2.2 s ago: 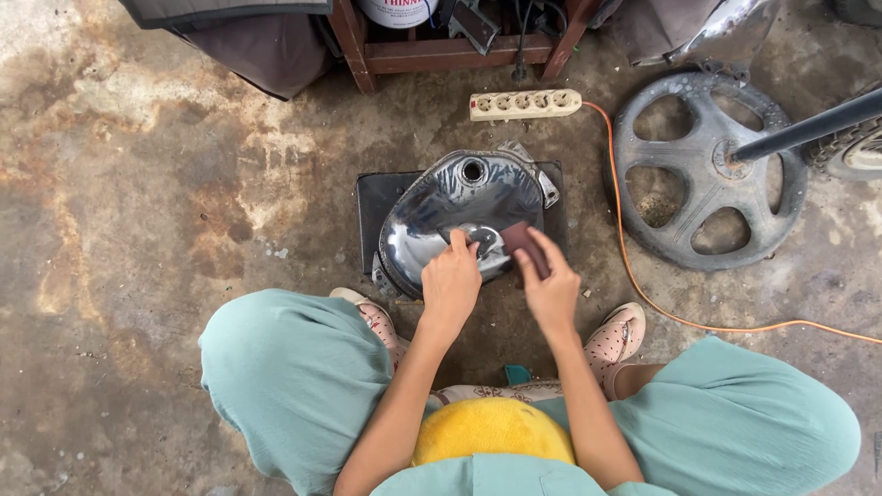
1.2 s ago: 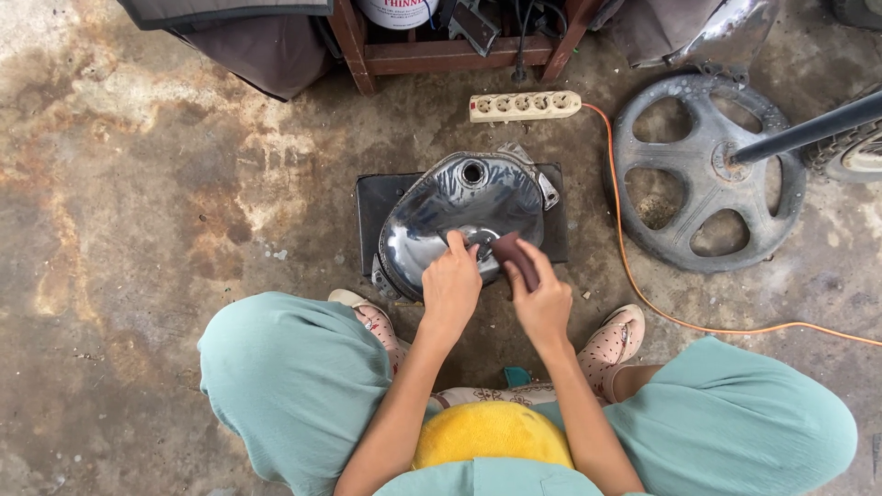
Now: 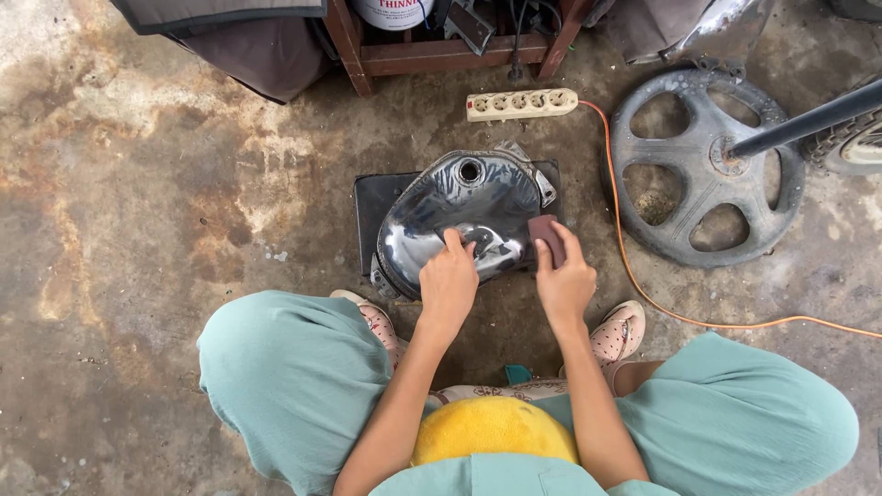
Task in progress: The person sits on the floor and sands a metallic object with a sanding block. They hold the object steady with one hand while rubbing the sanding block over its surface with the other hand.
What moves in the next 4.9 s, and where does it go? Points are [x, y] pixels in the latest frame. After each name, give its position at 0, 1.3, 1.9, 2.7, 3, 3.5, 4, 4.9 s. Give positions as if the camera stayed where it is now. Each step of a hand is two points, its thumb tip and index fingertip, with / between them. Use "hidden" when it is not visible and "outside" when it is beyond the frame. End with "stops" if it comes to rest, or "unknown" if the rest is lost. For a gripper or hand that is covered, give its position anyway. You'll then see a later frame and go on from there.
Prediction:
reddish-brown sanding block: [546, 240] [518, 248] [545, 240] [550, 234] [532, 235] [549, 237] [519, 254] [519, 243]
right hand: [539, 242]/[551, 224] [505, 252]/[519, 234] [535, 242]/[551, 225] [545, 233]/[558, 217] [526, 232]/[536, 217] [544, 239]/[559, 222] [508, 257]/[520, 238] [508, 244]/[523, 229]

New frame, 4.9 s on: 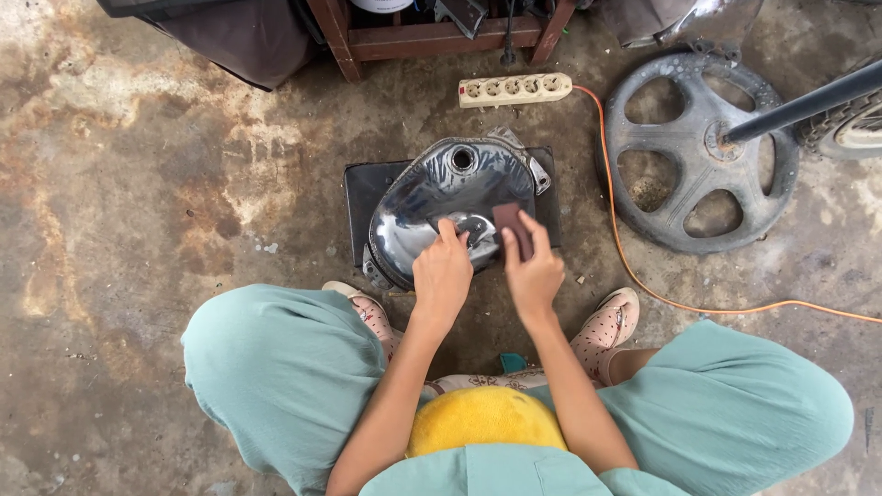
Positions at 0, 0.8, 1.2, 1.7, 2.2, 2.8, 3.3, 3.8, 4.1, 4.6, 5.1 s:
reddish-brown sanding block: [513, 229] [524, 210] [530, 207] [511, 232] [515, 226] [514, 231] [519, 226] [537, 218] [517, 218] [532, 212] [510, 234]
right hand: [502, 230]/[517, 214] [516, 211]/[530, 196] [520, 209]/[538, 188] [498, 238]/[516, 213] [507, 227]/[521, 207] [503, 236]/[521, 212] [511, 229]/[527, 210] [529, 216]/[546, 197] [510, 220]/[524, 201] [524, 211]/[538, 192] [498, 237]/[512, 215]

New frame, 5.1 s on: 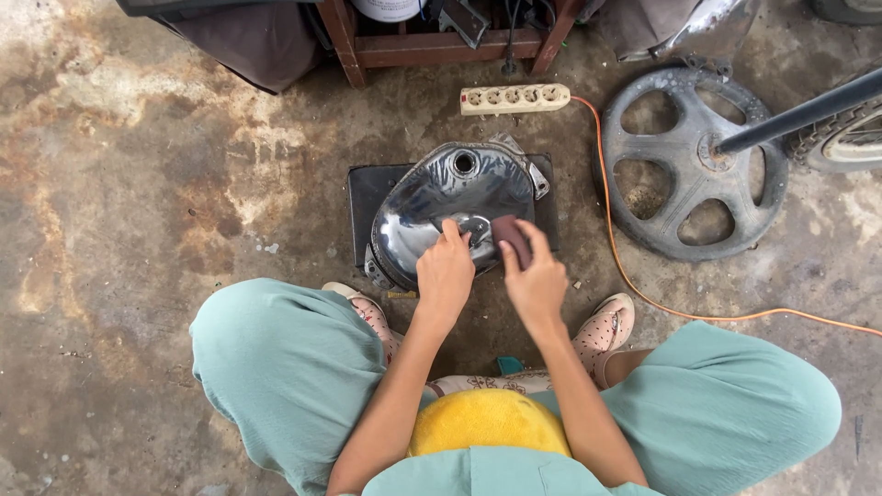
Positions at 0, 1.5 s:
reddish-brown sanding block: [511, 240] [540, 229]
right hand: [500, 243]/[513, 222] [539, 230]/[555, 210]

